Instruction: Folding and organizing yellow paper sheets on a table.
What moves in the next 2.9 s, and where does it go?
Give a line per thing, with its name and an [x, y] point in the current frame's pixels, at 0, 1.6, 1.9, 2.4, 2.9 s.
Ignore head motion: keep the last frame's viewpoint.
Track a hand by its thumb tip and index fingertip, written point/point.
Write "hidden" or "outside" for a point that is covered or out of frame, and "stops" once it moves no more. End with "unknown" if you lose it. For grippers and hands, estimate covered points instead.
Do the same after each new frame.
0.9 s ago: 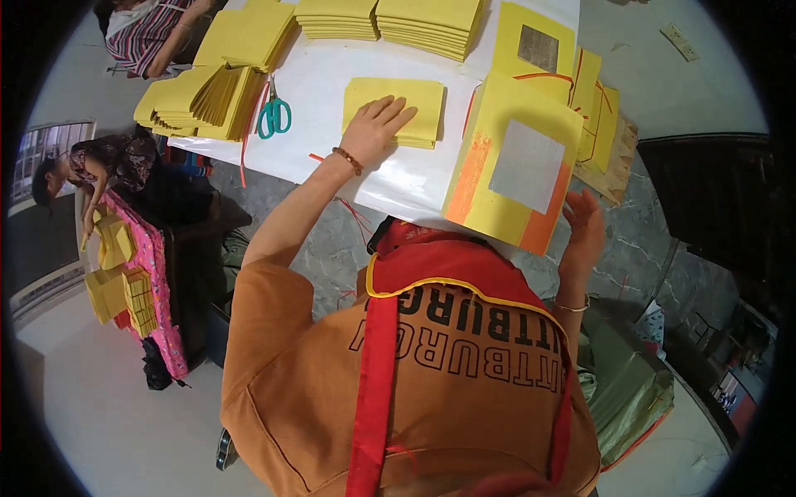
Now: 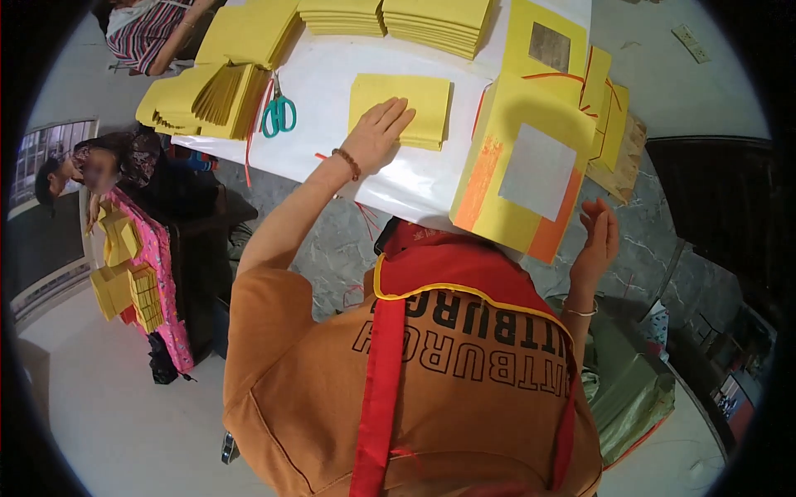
yellow paper sheet with silver square and orange patches: [534, 170] [528, 177] [530, 175] [530, 170] [522, 218]
left hand: [393, 139]/[411, 110] [486, 196]/[483, 195] [489, 192]/[484, 196] [480, 199]/[513, 158] [455, 222]/[492, 219]
right hand: [604, 216]/[597, 199] [574, 207]/[554, 202] [578, 207]/[561, 195] [553, 211]/[560, 195] [549, 261]/[556, 255]

